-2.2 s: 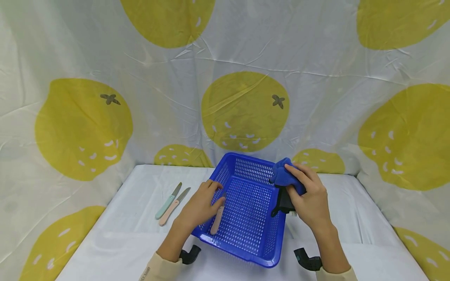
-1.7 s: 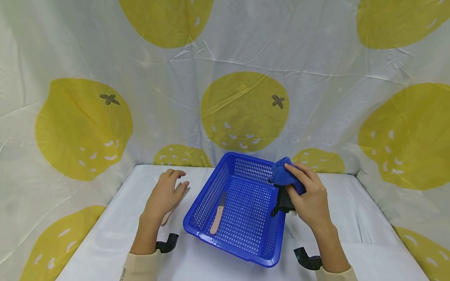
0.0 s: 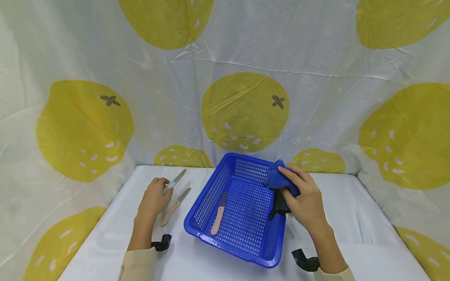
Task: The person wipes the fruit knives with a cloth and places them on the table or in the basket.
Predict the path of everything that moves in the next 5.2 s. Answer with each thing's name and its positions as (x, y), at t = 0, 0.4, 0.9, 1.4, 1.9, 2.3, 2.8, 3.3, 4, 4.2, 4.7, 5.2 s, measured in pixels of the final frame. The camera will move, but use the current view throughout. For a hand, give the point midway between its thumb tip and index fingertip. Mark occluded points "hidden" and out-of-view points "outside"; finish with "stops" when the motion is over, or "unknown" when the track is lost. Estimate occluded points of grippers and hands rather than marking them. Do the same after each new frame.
mint-green-handled fruit knife: (172, 183) (192, 176) (224, 185) (225, 191) (225, 191) (228, 190) (226, 187) (225, 187) (224, 193) (226, 193) (228, 190) (226, 187)
blue and black cloth: (281, 187) (277, 187) (260, 194) (243, 203) (242, 202) (251, 198) (268, 189) (263, 191) (241, 204) (244, 202) (256, 196) (269, 189)
left hand: (166, 186) (187, 178) (217, 188) (222, 193) (222, 194) (221, 194) (219, 191) (218, 191) (223, 195) (223, 194) (222, 193) (219, 191)
right hand: (278, 178) (274, 178) (256, 188) (236, 199) (240, 197) (247, 191) (265, 182) (261, 185) (237, 198) (240, 197) (252, 190) (267, 182)

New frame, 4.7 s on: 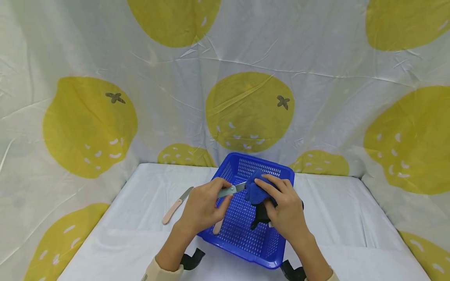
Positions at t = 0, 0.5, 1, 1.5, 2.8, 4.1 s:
blue and black cloth: (260, 196) (273, 189) (263, 195) (245, 203) (280, 187) (249, 202)
right hand: (256, 190) (271, 182) (259, 188) (241, 198) (276, 180) (246, 195)

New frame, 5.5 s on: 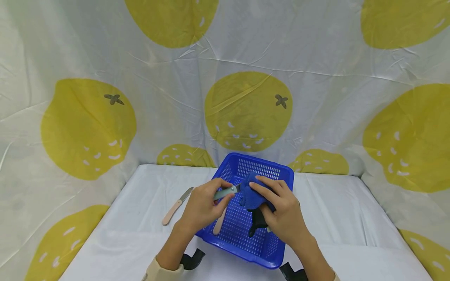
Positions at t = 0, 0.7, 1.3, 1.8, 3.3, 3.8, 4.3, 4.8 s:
blue and black cloth: (255, 199) (247, 200) (259, 194) (278, 186) (258, 193) (247, 198) (248, 199) (256, 195)
right hand: (252, 193) (244, 195) (255, 188) (275, 180) (255, 188) (242, 193) (243, 194) (253, 189)

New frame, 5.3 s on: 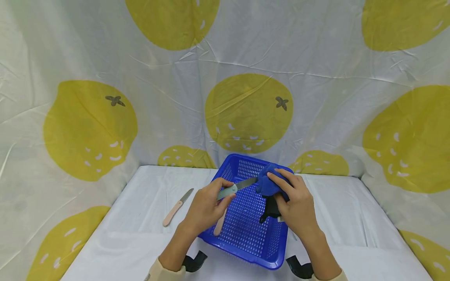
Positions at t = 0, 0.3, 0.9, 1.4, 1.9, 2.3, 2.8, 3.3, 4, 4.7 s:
blue and black cloth: (271, 190) (269, 191) (249, 202) (257, 199) (264, 195) (275, 188) (262, 196) (249, 203) (258, 199) (278, 188)
right hand: (268, 184) (266, 185) (245, 198) (252, 193) (260, 189) (272, 182) (259, 190) (246, 198) (255, 192) (275, 182)

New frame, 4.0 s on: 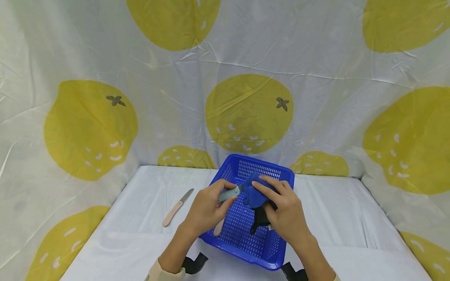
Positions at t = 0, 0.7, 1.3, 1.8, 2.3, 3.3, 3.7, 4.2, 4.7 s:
blue and black cloth: (258, 199) (279, 188) (255, 200) (252, 202) (260, 199) (265, 194) (251, 202) (251, 202) (262, 197)
right hand: (256, 192) (275, 182) (252, 194) (247, 197) (256, 192) (263, 188) (246, 197) (247, 196) (258, 190)

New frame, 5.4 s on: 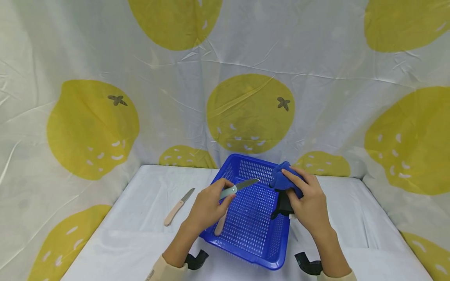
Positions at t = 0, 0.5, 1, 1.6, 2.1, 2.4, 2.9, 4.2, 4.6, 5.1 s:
mint-green-handled fruit knife: (234, 189) (235, 194) (232, 201) (233, 214) stops
pink-handled fruit knife: (179, 206) (179, 206) (179, 206) (179, 206) (179, 206) (179, 206) (179, 206) (191, 171) (215, 178) (232, 189)
blue and black cloth: (285, 187) (283, 187) (282, 189) (282, 189) (281, 189) (281, 190) (281, 190) (280, 191) (278, 192) (265, 197)
left hand: (229, 193) (230, 197) (228, 203) (226, 200) (197, 183) (180, 186) (175, 201) (186, 173) (211, 179) (229, 189)

